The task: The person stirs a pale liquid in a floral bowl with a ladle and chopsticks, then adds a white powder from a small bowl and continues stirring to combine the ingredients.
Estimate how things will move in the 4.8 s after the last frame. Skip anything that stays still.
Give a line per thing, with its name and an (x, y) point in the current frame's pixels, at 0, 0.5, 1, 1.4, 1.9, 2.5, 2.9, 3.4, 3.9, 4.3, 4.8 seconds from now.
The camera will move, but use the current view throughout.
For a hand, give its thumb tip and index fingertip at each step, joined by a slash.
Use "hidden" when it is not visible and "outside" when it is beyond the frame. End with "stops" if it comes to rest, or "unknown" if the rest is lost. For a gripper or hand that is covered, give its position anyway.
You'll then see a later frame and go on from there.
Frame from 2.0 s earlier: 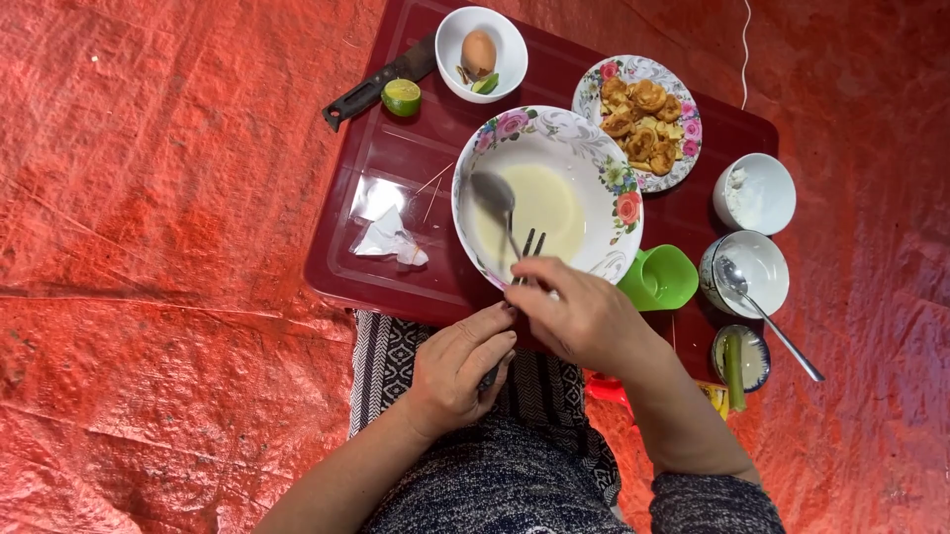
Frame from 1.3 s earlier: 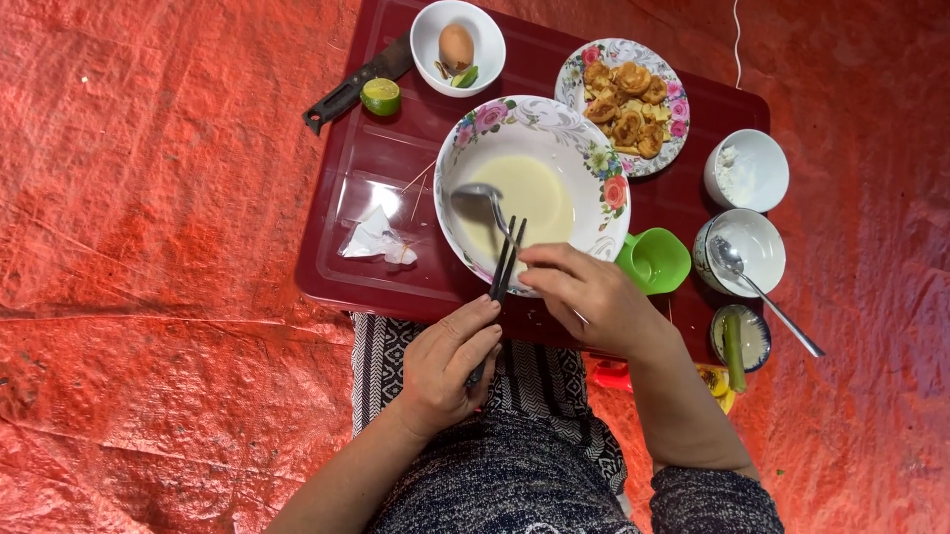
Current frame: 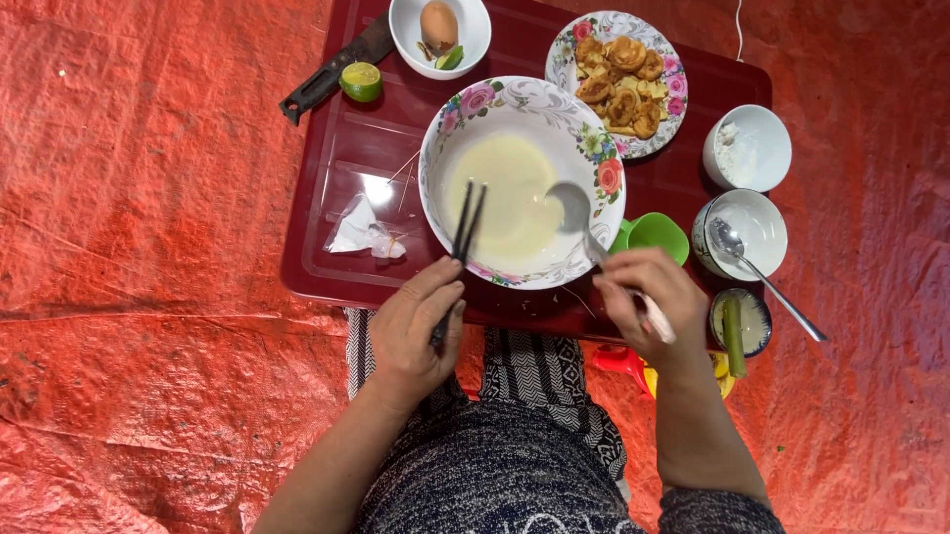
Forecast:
metal ladle: (598, 252) (529, 212) (575, 276) (536, 207) (555, 278) (595, 218) (553, 214) (555, 214) (569, 223) (558, 182) (581, 251)
pair of black chopsticks: (457, 261) (452, 240) (476, 280) (449, 249) (470, 275) (446, 268) (448, 274) (447, 276) (449, 277) (442, 275) (457, 290)
left hand: (463, 299)/(464, 287) (459, 279)/(463, 267) (481, 314)/(483, 302) (458, 287)/(458, 276) (475, 314)/(478, 303) (452, 308)/(453, 295) (454, 313)/(455, 301) (452, 316)/(455, 303) (454, 318)/(457, 303) (446, 326)/(449, 311) (443, 337)/(446, 323)
right hand: (599, 285)/(603, 282) (534, 252)/(527, 237) (610, 315)/(582, 303) (548, 239)/(541, 234) (587, 304)/(561, 300) (587, 260)/(580, 256) (562, 261)/(554, 258) (566, 251)/(557, 250) (585, 252)/(574, 246) (567, 203)/(558, 202) (612, 273)/(586, 268)

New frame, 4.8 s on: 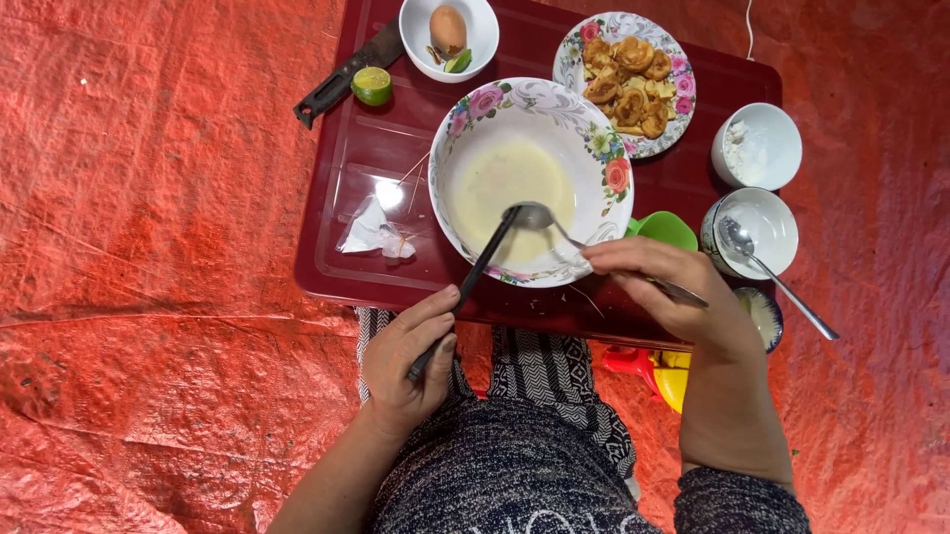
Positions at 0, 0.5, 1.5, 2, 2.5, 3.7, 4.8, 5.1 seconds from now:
metal ladle: (588, 249) (555, 180) (581, 195) (570, 264) (580, 218) (576, 275) (566, 261) (576, 224)
pair of black chopsticks: (466, 288) (455, 269) (466, 249) (485, 271) (467, 273) (479, 270) (471, 269) (445, 250)
left hand: (452, 334)/(455, 320) (450, 314)/(453, 300) (470, 286)/(470, 276) (489, 308)/(491, 295) (471, 306)/(476, 292) (482, 303)/(487, 292) (473, 303)/(473, 293) (451, 291)/(453, 281)
right hand: (619, 271)/(593, 265) (570, 225)/(552, 223) (577, 209)/(568, 197) (570, 288)/(562, 261) (577, 230)/(572, 210) (574, 279)/(560, 265) (580, 266)/(563, 260) (577, 242)/(573, 224)

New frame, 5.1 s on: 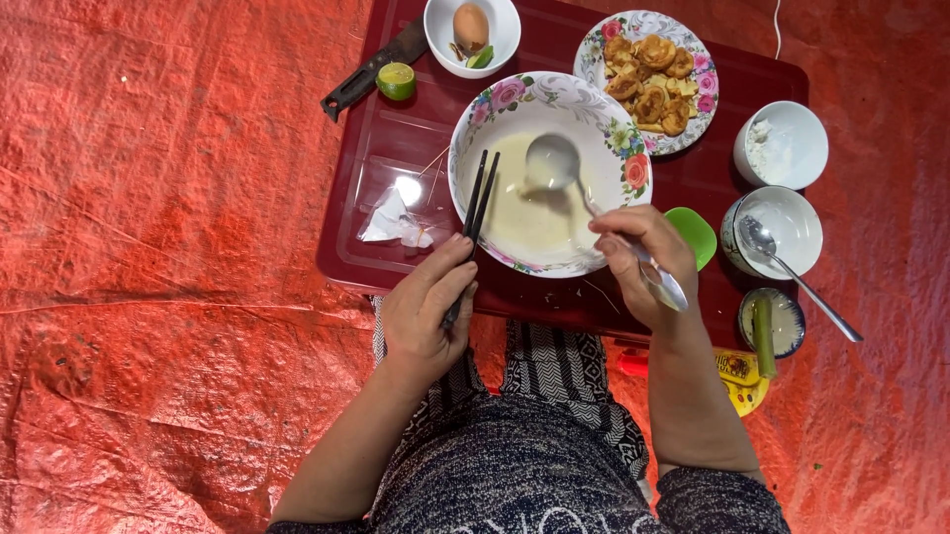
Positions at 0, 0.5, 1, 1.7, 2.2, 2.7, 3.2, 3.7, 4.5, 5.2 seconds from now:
metal ladle: (600, 217) (621, 227) (580, 234) (594, 142) (533, 175) (552, 221) (554, 188) (640, 168) (612, 248) (689, 168)
pair of black chopsticks: (469, 237) (468, 249) (468, 253) (492, 281) (487, 281) (487, 284) (462, 251) (483, 230) (488, 260) (477, 251)
left hand: (474, 278)/(476, 268) (470, 286)/(473, 275) (469, 296)/(472, 285) (492, 325)/(494, 313) (488, 326)/(492, 315) (487, 326)/(491, 314) (461, 309)/(462, 294) (481, 274)/(479, 261) (480, 287)/(480, 275) (469, 292)/(466, 279)
right hand: (600, 234)/(597, 216) (618, 241)/(606, 226) (602, 233)/(597, 219) (590, 170)/(598, 150) (532, 195)/(514, 196) (574, 249)/(538, 243) (569, 207)/(551, 190) (642, 190)/(638, 170) (651, 242)/(638, 227) (731, 199)/(743, 176)

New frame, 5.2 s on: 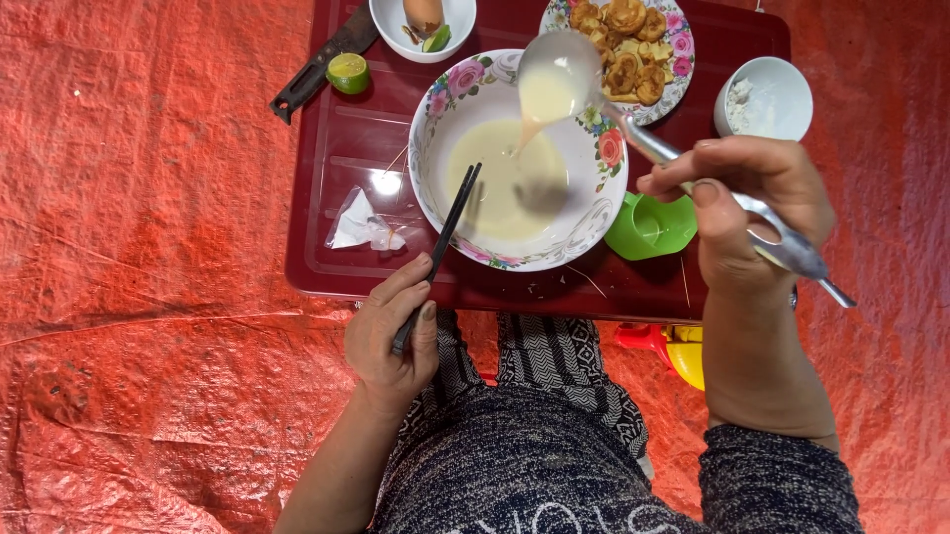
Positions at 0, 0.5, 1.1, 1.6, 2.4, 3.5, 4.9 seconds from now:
metal ladle: (653, 148) (606, 223) (566, 179) (535, 231) (534, 234) (529, 175) (569, 250)
pair of black chopsticks: (436, 257) (435, 257) (459, 220) (447, 252) (449, 258) (461, 208) (475, 279)
left hand: (432, 302)/(429, 288) (432, 302)/(431, 289) (468, 251)/(464, 241) (457, 291)/(456, 281) (464, 297)/(461, 286) (473, 246)/(472, 236) (479, 323)/(482, 309)
right hand: (700, 179)/(710, 153) (621, 264)/(613, 250) (593, 194)/(574, 181) (561, 245)/(538, 236) (561, 243)/(534, 235) (547, 186)/(529, 174) (601, 252)/(567, 246)

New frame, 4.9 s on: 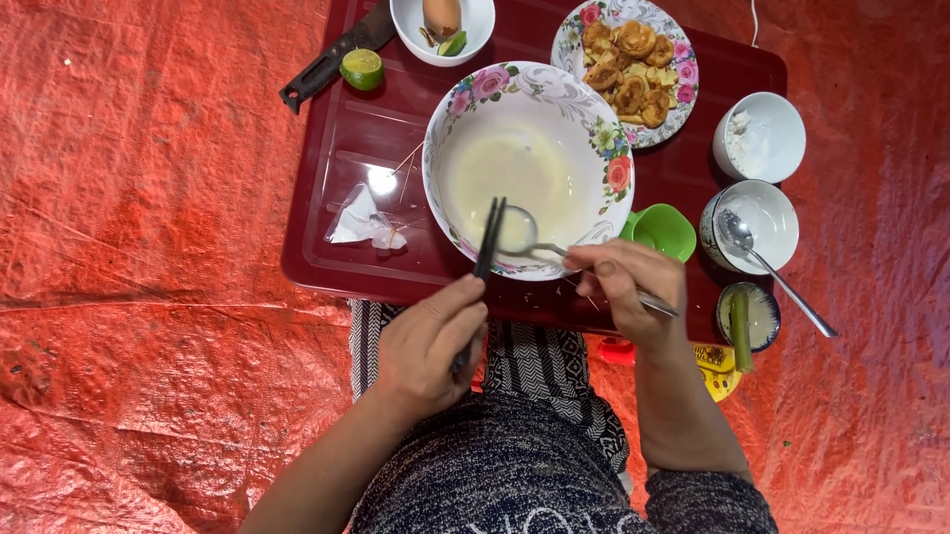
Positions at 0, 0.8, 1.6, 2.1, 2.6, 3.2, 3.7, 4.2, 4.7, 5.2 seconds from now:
metal ladle: (573, 258) (593, 187) (537, 231) (606, 147) (625, 190) (557, 217) (620, 197) (563, 242) (606, 195) (599, 248)
pair of black chopsticks: (481, 279) (465, 262) (435, 257) (436, 265) (450, 245) (443, 253) (454, 239) (458, 267) (442, 263) (451, 251)
left hand: (481, 323)/(487, 309) (465, 300)/(469, 288) (433, 309)/(438, 294) (430, 315)/(435, 300) (451, 282)/(454, 270) (436, 298)/(437, 283) (457, 274)/(458, 262) (457, 313)/(461, 298) (441, 310)/(442, 294) (453, 287)/(454, 274)
right hand: (605, 262)/(571, 254) (608, 214)/(610, 200) (565, 247)/(557, 259) (687, 127)/(642, 150) (649, 214)/(644, 210) (599, 231)/(585, 218) (648, 220)/(637, 204) (605, 238)/(594, 235) (702, 181)/(651, 184) (616, 279)/(609, 250)

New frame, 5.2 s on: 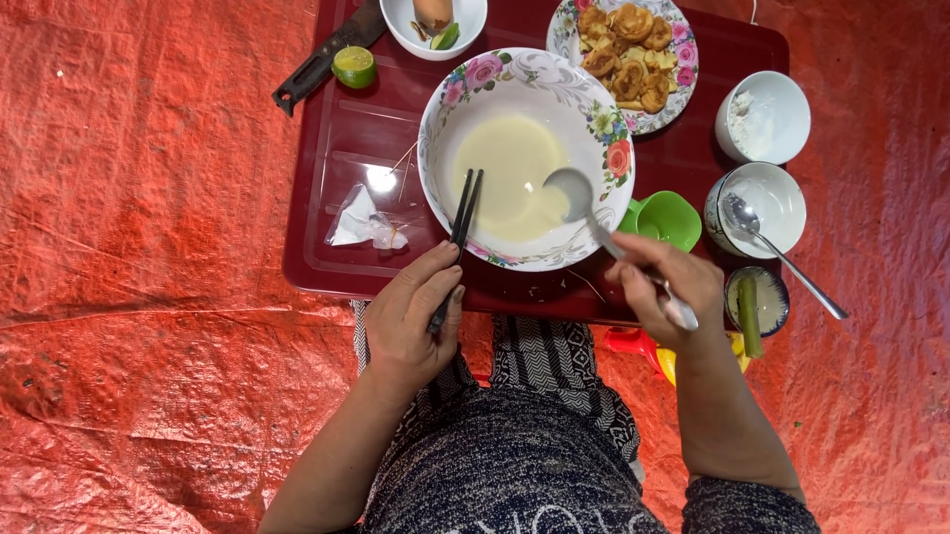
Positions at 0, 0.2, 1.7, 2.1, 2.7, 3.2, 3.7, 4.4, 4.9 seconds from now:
metal ladle: (606, 239) (577, 256) (606, 236) (609, 212) (591, 250) (592, 231) (682, 172) (647, 191) (620, 222)
pair of black chopsticks: (456, 249) (459, 251) (481, 271) (463, 266) (460, 265) (433, 268) (460, 270) (478, 262) (516, 254)
left hand: (460, 286)/(460, 273) (463, 288)/(463, 275) (481, 308)/(484, 297) (458, 304)/(459, 289) (456, 304)/(455, 291) (421, 315)/(421, 301) (450, 314)/(448, 298) (466, 306)/(465, 290) (502, 301)/(500, 284)
right hand: (624, 270)/(615, 241) (607, 277)/(594, 247) (624, 255)/(612, 243) (614, 243)/(604, 224) (614, 280)/(605, 261) (659, 244)/(637, 229) (772, 223)/(762, 196) (667, 296)/(657, 288) (572, 282)/(591, 254)

